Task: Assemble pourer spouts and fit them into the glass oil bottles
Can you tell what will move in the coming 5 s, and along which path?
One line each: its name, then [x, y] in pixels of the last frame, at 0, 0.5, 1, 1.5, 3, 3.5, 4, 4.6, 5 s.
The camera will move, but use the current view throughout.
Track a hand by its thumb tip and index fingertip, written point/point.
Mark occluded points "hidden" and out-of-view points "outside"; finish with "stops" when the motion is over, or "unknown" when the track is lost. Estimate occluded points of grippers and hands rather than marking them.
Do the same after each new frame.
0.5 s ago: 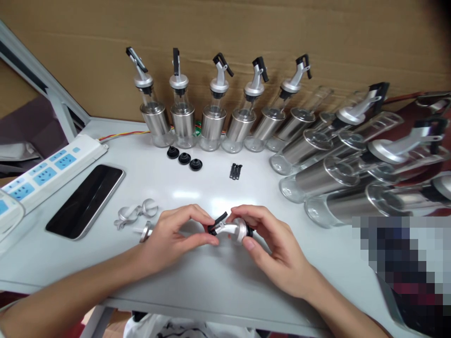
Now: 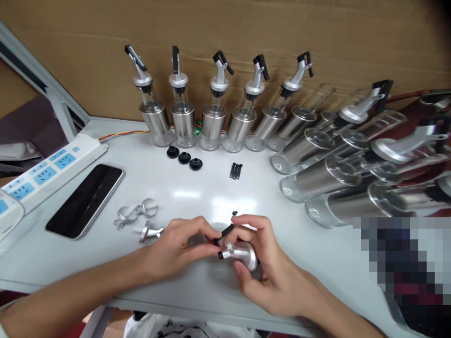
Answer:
left hand: [222, 248]/[219, 241] [228, 262]/[220, 245] [222, 244]/[228, 241] [221, 242]/[226, 240] [225, 251]/[232, 254] [224, 249]/[233, 246] [227, 257]/[232, 250] [223, 251]/[231, 241] [227, 253]/[233, 250]
right hand: [236, 262]/[233, 223] [231, 255]/[222, 222] [234, 252]/[232, 234] [232, 249]/[231, 224] [232, 252]/[236, 242] [233, 257]/[230, 228] [232, 254]/[237, 240] [233, 254]/[234, 226] [233, 256]/[238, 242]

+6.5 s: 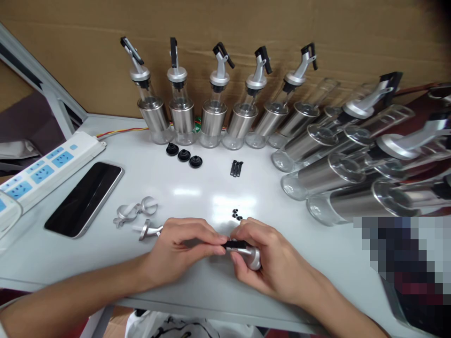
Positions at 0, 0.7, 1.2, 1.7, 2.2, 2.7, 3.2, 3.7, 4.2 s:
silver pourer spout with black lever: [245, 253] [243, 257] [244, 263] [244, 260] [240, 259] [241, 250] [241, 252] [239, 241] [236, 245]
left hand: [227, 248]/[228, 249] [227, 252]/[230, 260] [228, 255]/[227, 266] [224, 256]/[229, 268] [228, 261]/[226, 249] [226, 245]/[226, 236] [225, 243]/[227, 235] [221, 236]/[218, 228] [216, 236]/[213, 242]
right hand: [233, 247]/[234, 247] [233, 249]/[229, 257] [237, 253]/[237, 267] [231, 256]/[239, 250] [228, 261]/[232, 251] [228, 262]/[230, 238] [224, 264]/[234, 241] [225, 253]/[242, 240] [222, 257]/[229, 237]

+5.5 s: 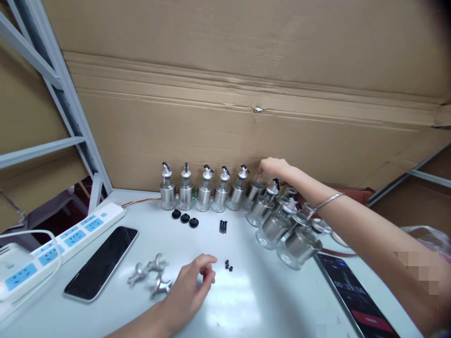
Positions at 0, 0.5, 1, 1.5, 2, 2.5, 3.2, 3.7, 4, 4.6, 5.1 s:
silver pourer spout with black lever: hidden [323, 98] [235, 203] [235, 197] [219, 209] [220, 211] [215, 212] [210, 220] [215, 220] [289, 120] [262, 162]
glass oil bottle with steel sleeve: [254, 192] [274, 143] [212, 250] [212, 258] [209, 264] [208, 265] [208, 267] [208, 274] [211, 262] [267, 147] [255, 186]
left hand: [206, 274]/[215, 263] [211, 270]/[197, 232] [225, 295]/[206, 234] [221, 289]/[216, 257] [220, 293]/[217, 259] [219, 292]/[215, 261] [220, 292]/[217, 269] [222, 297]/[214, 280] [224, 288]/[214, 249] [216, 269]/[216, 257] [217, 271]/[217, 260]
right hand: [258, 175]/[261, 171] [289, 117]/[294, 114] [226, 225]/[223, 228] [221, 234]/[218, 209] [202, 245]/[208, 206] [205, 239]/[216, 215] [203, 234]/[212, 219] [200, 233]/[211, 233] [205, 236]/[211, 226] [274, 128]/[294, 104] [257, 171]/[260, 157]

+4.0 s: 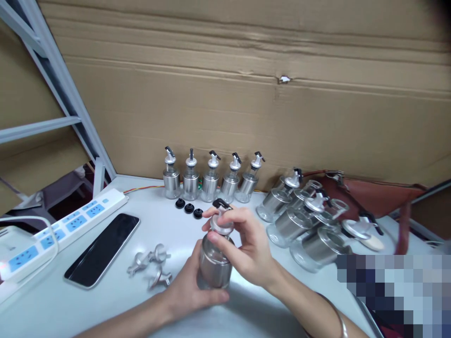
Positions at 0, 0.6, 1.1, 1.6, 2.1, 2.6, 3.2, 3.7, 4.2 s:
silver pourer spout with black lever: [222, 217] [335, 86] [281, 148] [280, 157] [277, 167] stops
glass oil bottle with steel sleeve: [216, 262] [296, 126] [271, 176] [267, 182] [262, 191] stops
silver spout body: [159, 254] [159, 254] [159, 254] [159, 254] [159, 254] [158, 252] [210, 245] [218, 255] [217, 256]
left hand: [229, 293]/[219, 245] [221, 268]/[222, 253] [222, 270]/[223, 257] [221, 274]/[224, 260] [229, 313]/[241, 299] [229, 309]/[242, 300] [209, 251]/[212, 245] [219, 268]/[223, 254] [221, 271]/[221, 258]
right hand: [209, 236]/[218, 225] [307, 100]/[346, 59] [274, 159]/[279, 142] unknown

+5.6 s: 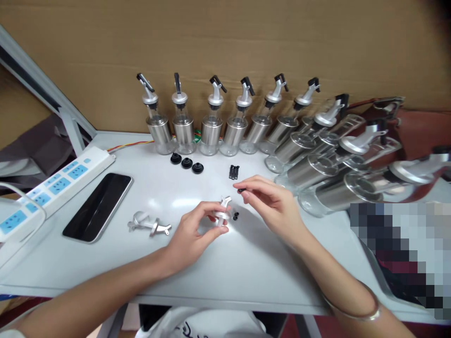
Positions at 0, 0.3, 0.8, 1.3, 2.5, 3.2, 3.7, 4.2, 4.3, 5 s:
silver spout body: [223, 211] [223, 212] [226, 217] [224, 215] [230, 223] [234, 196] [241, 191] [257, 195] [251, 200] [234, 216]
black ribbed rubber stopper: [197, 168] [197, 168] [197, 168] [197, 168] [197, 168] [197, 168] [199, 168] [218, 201] [217, 201] [219, 217]
small black spout tip: [240, 191] [233, 198] [236, 203] [234, 201] [243, 213] [251, 201] [255, 198] hidden hidden hidden
left hand: [225, 226]/[225, 212] [225, 228]/[212, 209] [229, 236]/[227, 199] [231, 236]/[226, 206] [234, 247]/[232, 224] [196, 177]/[200, 177] [194, 165]/[196, 168] [209, 199]/[208, 204] [208, 204]/[209, 209] [215, 214]/[208, 218]
right hand: [243, 192]/[234, 189] [234, 200]/[235, 200] [239, 200]/[233, 202] [240, 206]/[223, 200] [245, 209]/[228, 212] [252, 200]/[242, 189] [255, 198]/[247, 185] [254, 190]/[271, 198] [247, 200]/[264, 206] [240, 219]/[239, 220]

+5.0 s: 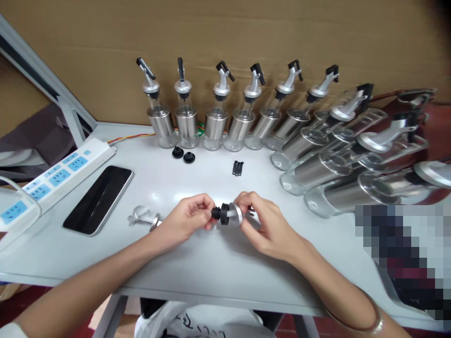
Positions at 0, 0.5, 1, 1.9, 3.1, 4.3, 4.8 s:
silver spout body: [237, 215] [240, 217] [238, 226] [233, 238] [223, 221] [231, 247] [231, 250]
black ribbed rubber stopper: [221, 214] [227, 217] [226, 226] [224, 239] [222, 210] [230, 230] [231, 233]
left hand: [218, 212]/[210, 215] [224, 229]/[221, 213] [228, 239]/[216, 225] [231, 251]/[219, 243] [228, 233]/[218, 205] [233, 249]/[233, 228] [234, 253]/[232, 235]
right hand: [243, 217]/[243, 219] [243, 222]/[244, 221] [244, 230]/[244, 228] [238, 242]/[235, 237] [227, 222]/[223, 213] [241, 241]/[236, 236] [239, 240]/[235, 239]

